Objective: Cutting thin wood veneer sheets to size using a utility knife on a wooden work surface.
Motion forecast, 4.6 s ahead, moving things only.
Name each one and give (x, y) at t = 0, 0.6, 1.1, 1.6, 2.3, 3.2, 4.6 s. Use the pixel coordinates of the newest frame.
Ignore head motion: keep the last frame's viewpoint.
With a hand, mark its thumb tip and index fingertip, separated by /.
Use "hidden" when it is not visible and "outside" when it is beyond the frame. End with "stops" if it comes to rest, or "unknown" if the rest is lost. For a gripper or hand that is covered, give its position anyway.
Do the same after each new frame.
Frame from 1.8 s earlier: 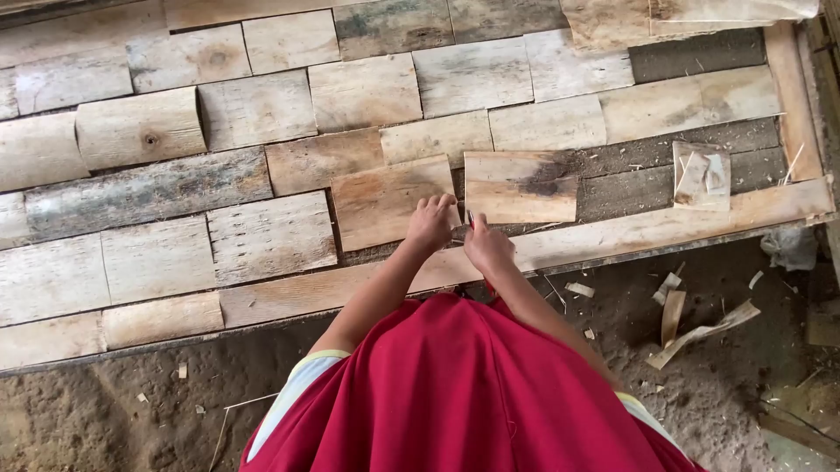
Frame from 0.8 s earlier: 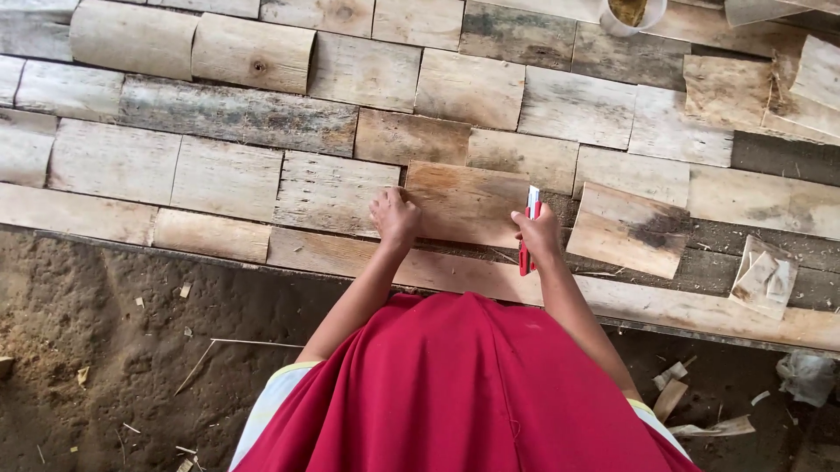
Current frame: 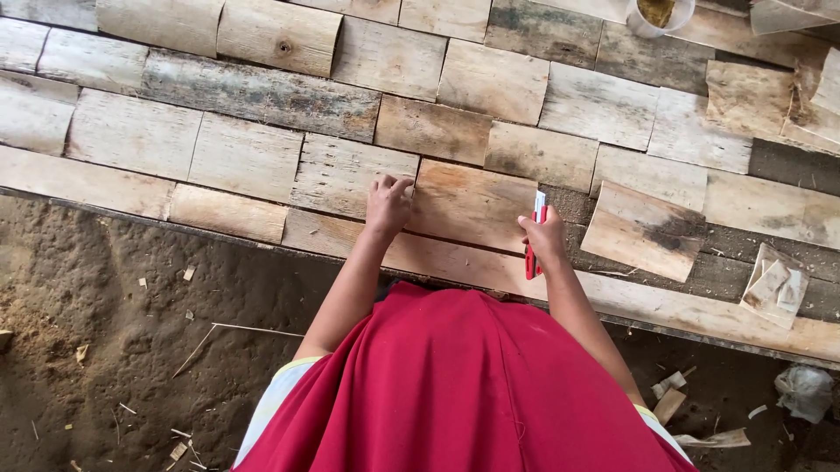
red utility knife: (534, 236) (534, 243) (559, 246) (639, 209) (543, 249) (534, 232) (532, 238)
orange-tan veneer sheet: (474, 206) (473, 212) (495, 217) (519, 157) (482, 206) (469, 201) (464, 209)
left hand: (406, 202)/(412, 183) (410, 209)/(417, 194) (424, 199)/(427, 180) (469, 163)/(457, 170) (383, 197)/(387, 183) (413, 204)/(414, 181) (420, 211)/(427, 179)
right hand: (522, 220)/(531, 220) (522, 225)/(532, 223) (547, 229)/(557, 223) (622, 185)/(631, 184) (532, 225)/(543, 223) (520, 215)/(530, 210) (515, 218)/(531, 209)

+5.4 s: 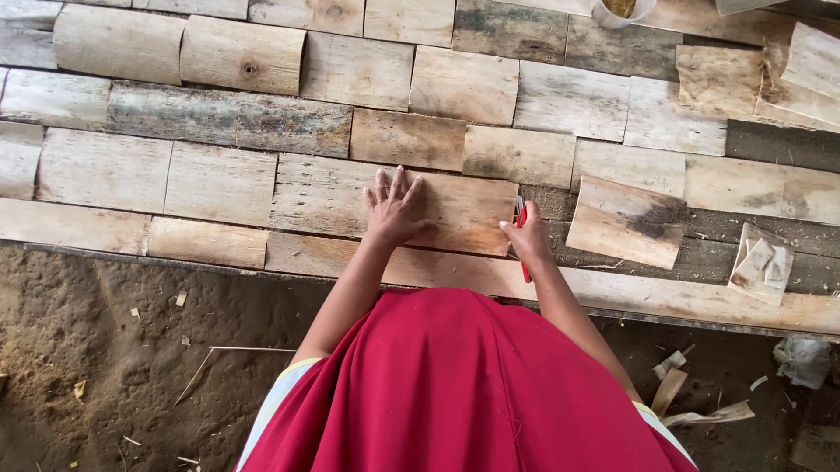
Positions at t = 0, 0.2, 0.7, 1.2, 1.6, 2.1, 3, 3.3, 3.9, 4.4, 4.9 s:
red utility knife: (522, 236) (523, 236) (525, 189) (479, 179) (466, 168) (487, 172) (563, 203) (563, 202) (559, 204) (558, 210) (568, 219)
orange-tan veneer sheet: (458, 212) (459, 214) (455, 233) stops
left hand: (433, 226)/(419, 180) (433, 227)/(420, 181) (437, 201)/(431, 166) (435, 187)/(428, 148) (436, 189)/(430, 147) (441, 190)/(435, 146) (462, 205)/(460, 159) (462, 204)/(459, 159) unknown
right hand: (502, 225)/(518, 207) (504, 226)/(520, 210) (513, 199)/(522, 187) (466, 192)/(474, 166) (455, 187)/(460, 151) (479, 179)/(486, 165) (552, 185)/(547, 179) (552, 186)/(547, 181) (546, 189)/(544, 182) (552, 193)/(549, 187) (558, 203)/(555, 195)

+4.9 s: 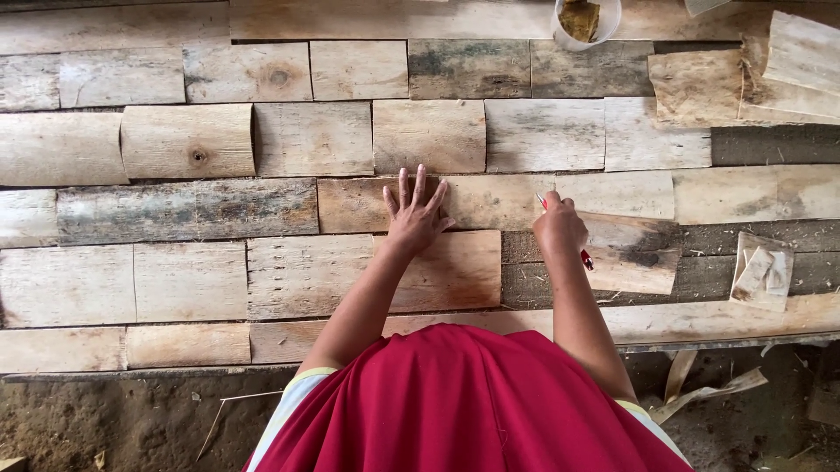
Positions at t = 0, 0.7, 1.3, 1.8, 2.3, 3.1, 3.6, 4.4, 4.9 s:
red utility knife: (563, 231) (525, 233) (513, 246) (521, 245) (524, 251) (496, 243) (498, 251) (496, 274) (494, 273)
orange-tan veneer sheet: (438, 270) (438, 270) (439, 241) (446, 238) (441, 234) stops
left hand: (452, 222)/(444, 182) (448, 227)/(442, 194) (457, 255)/(449, 217) (464, 255)/(459, 217) (463, 257)/(477, 226) (467, 272)/(476, 229) stops
right hand: (551, 216)/(547, 206) (514, 240)/(520, 239) (496, 236)/(505, 234) (503, 233)/(516, 228) (520, 225)/(523, 229) (486, 224)/(493, 224) (487, 227)/(494, 225) (486, 248)/(494, 246) (488, 271)/(494, 269)

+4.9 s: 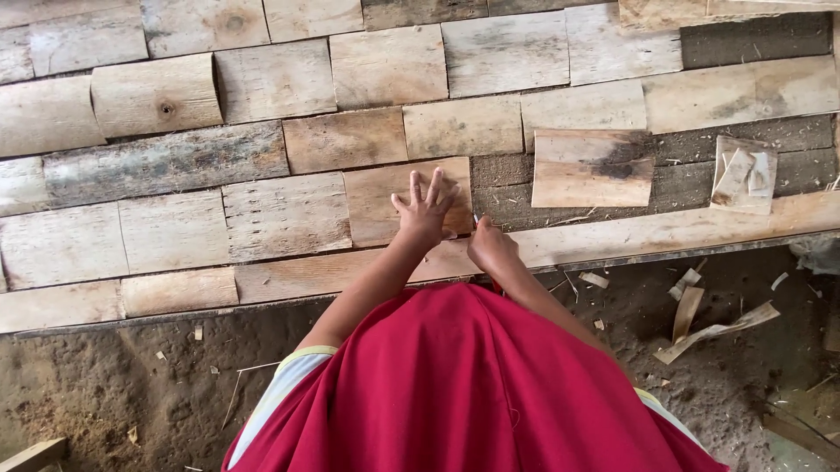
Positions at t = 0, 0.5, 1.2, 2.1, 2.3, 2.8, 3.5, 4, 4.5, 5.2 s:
red utility knife: (480, 236) (477, 209) (476, 209) (484, 233) (487, 237) (486, 246) (476, 213) (481, 235) (485, 244) (493, 233)
right hand: (473, 234)/(481, 232) (464, 191)/(474, 192) (461, 187)/(472, 185) (470, 209)/(482, 205) (472, 215)/(483, 211) (479, 235)/(485, 236) (462, 189)/(473, 190) (470, 213)/(479, 211) (475, 230)/(483, 228) (477, 216)/(487, 213)

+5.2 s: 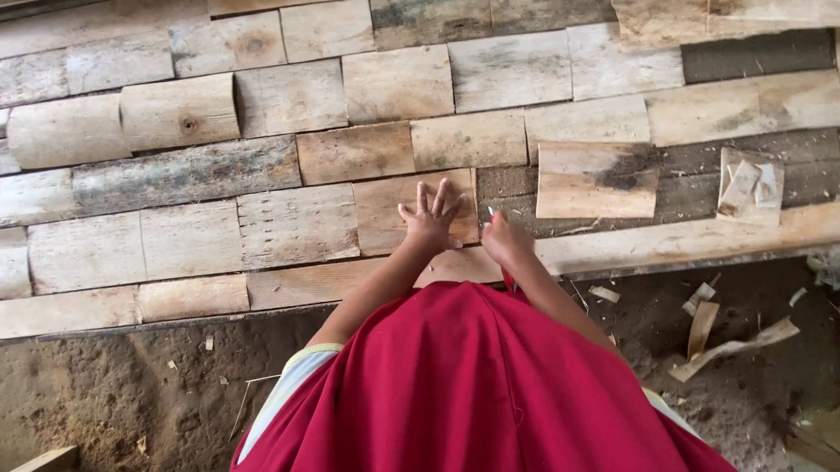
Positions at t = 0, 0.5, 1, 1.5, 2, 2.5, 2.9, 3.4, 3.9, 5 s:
red utility knife: (501, 246) (491, 243) (484, 233) (496, 234) (488, 222) (498, 224) (498, 222) (499, 235) (498, 235) (516, 233)
left hand: (460, 246)/(461, 201) (458, 243)/(460, 202) (454, 243)/(457, 205) (456, 248)/(458, 205) (454, 244)/(458, 202) (455, 244)/(459, 199) (451, 243)/(454, 196) (448, 227)/(436, 191) stops
right hand: (485, 230)/(496, 228) (476, 221)/(488, 220) (474, 208)/(486, 206) (485, 209)/(493, 208) (482, 221)/(486, 212) (496, 222)/(498, 214) (486, 221)/(496, 209) (477, 221)/(492, 211) (473, 222)/(489, 210) (493, 236)/(493, 216)

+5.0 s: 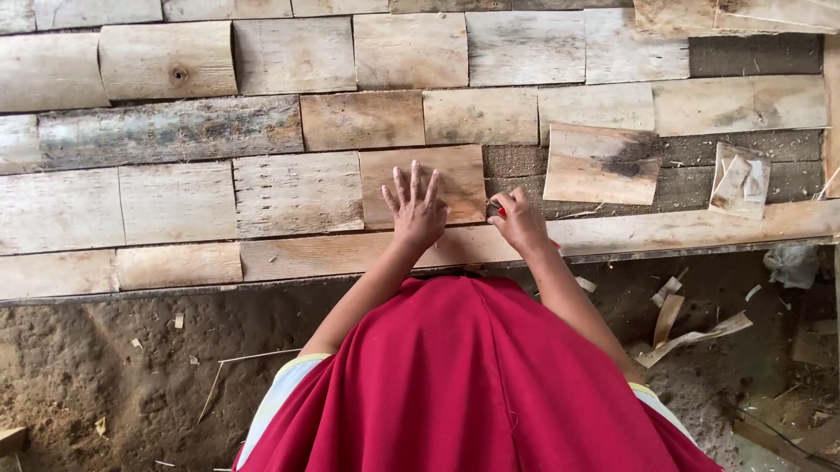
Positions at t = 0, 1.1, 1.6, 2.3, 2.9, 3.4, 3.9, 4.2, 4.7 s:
red utility knife: (514, 220) (523, 217) (530, 219) (514, 203) (492, 201) (517, 195) (559, 209) (582, 214) (603, 223)
orange-tan veneer sheet: (423, 186) (434, 184) (441, 187) (434, 198) (391, 203) (411, 205) (467, 217) stops
veneer sheet with dark stain: (601, 164) (601, 164) (601, 164) (601, 164) (601, 164) (601, 164) (601, 164) (601, 164) (552, 188)
left hand: (446, 213)/(434, 173) (450, 213)/(444, 182) (450, 213)/(444, 183) (447, 214)/(441, 184) (445, 213)/(442, 183) (447, 214)/(444, 183) (473, 212)/(486, 190) (508, 213)/(515, 191) (494, 188)/(486, 179)
right hand: (492, 223)/(493, 201) (492, 228)/(498, 216) (501, 221)/(505, 217) (509, 204)/(510, 191) (476, 211)/(486, 194) (511, 198)/(510, 193) (552, 213)/(558, 206) (572, 221)/(585, 210) (600, 202)/(603, 187)

